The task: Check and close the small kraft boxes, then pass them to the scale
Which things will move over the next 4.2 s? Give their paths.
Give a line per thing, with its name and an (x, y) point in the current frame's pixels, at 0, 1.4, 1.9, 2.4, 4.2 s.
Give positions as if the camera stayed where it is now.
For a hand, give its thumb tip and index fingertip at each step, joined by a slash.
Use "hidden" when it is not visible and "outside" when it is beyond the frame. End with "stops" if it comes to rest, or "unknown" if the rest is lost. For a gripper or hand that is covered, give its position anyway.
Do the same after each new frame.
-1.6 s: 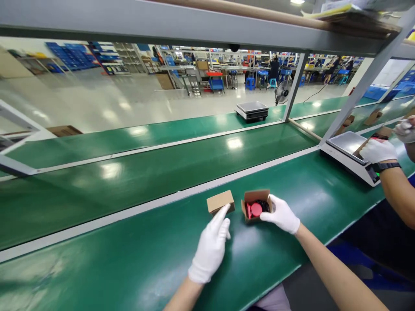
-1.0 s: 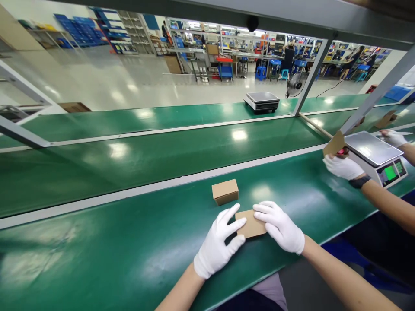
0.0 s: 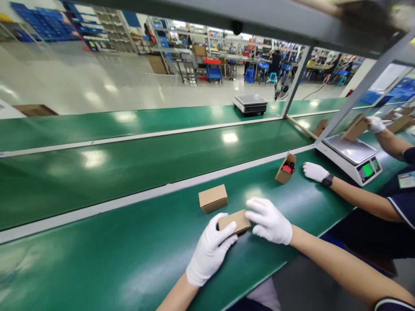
small kraft box: (234, 224) (185, 200) stops
small kraft box: (286, 169) (244, 224) (236, 239) (231, 236) hidden
left hand: (229, 234)/(233, 224) (230, 230)/(236, 221) (227, 252)/(234, 236) (234, 248)/(236, 232) (215, 257)/(223, 216)
right hand: (257, 221)/(251, 209) (247, 225)/(244, 213) (254, 235)/(241, 230) (247, 239)/(236, 230) (223, 200)/(218, 191)

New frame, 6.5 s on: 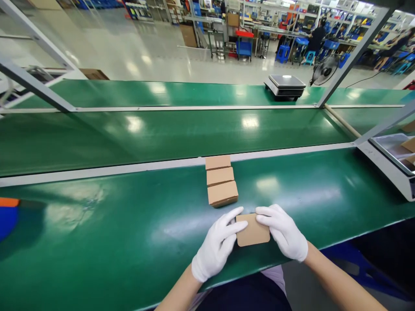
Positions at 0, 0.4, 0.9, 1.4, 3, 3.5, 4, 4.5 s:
small kraft box: (252, 230) (250, 225) (251, 226) (252, 223) (225, 205) stops
small kraft box: hidden hidden hidden hidden (325, 193) (273, 228) (273, 234) (271, 230)
left hand: (237, 234)/(247, 224) (246, 236)/(252, 223) (250, 242)/(253, 221) (251, 239)/(254, 225) (266, 251)/(272, 235) (264, 226)/(259, 205) (266, 247)/(270, 230) (266, 242)/(275, 231)
right hand: (270, 227)/(257, 219) (264, 234)/(256, 220) (266, 236)/(256, 219) (266, 233)/(257, 220) (327, 180)/(323, 179) (282, 223)/(273, 216) (285, 247)/(277, 226) (283, 243)/(276, 230)

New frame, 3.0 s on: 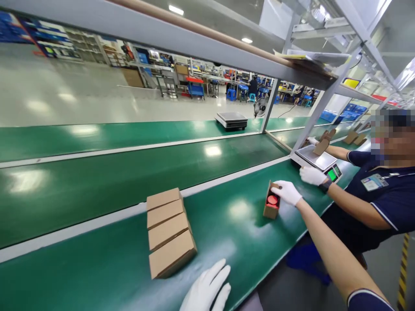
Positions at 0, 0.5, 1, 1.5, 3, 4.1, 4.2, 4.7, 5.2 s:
small kraft box: (272, 201) (229, 255) (227, 261) (227, 258) (206, 291) (200, 297) (201, 298) (187, 283) (174, 276)
left hand: (229, 287)/(232, 264) (222, 258)/(216, 236) (225, 281)/(226, 258) (227, 275)/(232, 257) outside/(194, 275) outside/(191, 284) outside/(191, 284) (184, 309)/(180, 283) (149, 280)/(137, 257)
right hand: (272, 190)/(271, 190) (238, 245)/(231, 242) (242, 270)/(230, 250) (242, 266)/(231, 255) (231, 294)/(221, 254) (216, 306)/(210, 265) (216, 305)/(211, 265) (203, 279)/(201, 253) (211, 252)/(209, 236)

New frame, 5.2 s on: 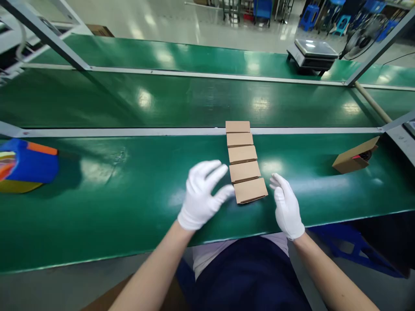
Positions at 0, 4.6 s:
small kraft box: (353, 159) (330, 169)
left hand: (233, 184)/(227, 165) (260, 196)/(257, 184)
right hand: (277, 188)/(273, 175) (348, 162)/(344, 157)

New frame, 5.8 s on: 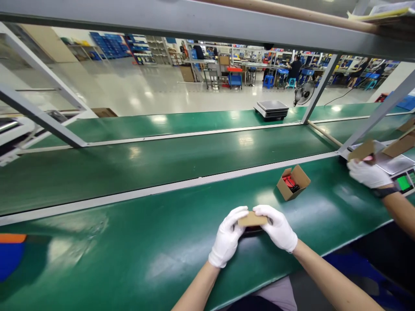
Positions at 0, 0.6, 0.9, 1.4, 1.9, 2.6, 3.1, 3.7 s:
small kraft box: (252, 222) (250, 225) (251, 226) (252, 225) (235, 210) (207, 201) stops
small kraft box: (362, 154) (362, 154) (362, 154) (362, 154) (362, 154) (250, 238) (230, 246) (228, 244)
left hand: (244, 225)/(247, 214) (252, 236)/(251, 220) (253, 238)/(255, 220) (252, 239)/(257, 222) (236, 215)/(235, 197) (237, 227)/(235, 213) (226, 253)/(234, 241) (235, 257)/(238, 245)
right hand: (262, 221)/(256, 214) (262, 231)/(255, 219) (264, 233)/(255, 219) (263, 232)/(256, 221) (336, 171)/(339, 161) (260, 235)/(249, 226) (254, 245)/(242, 236) (250, 249)/(240, 237)

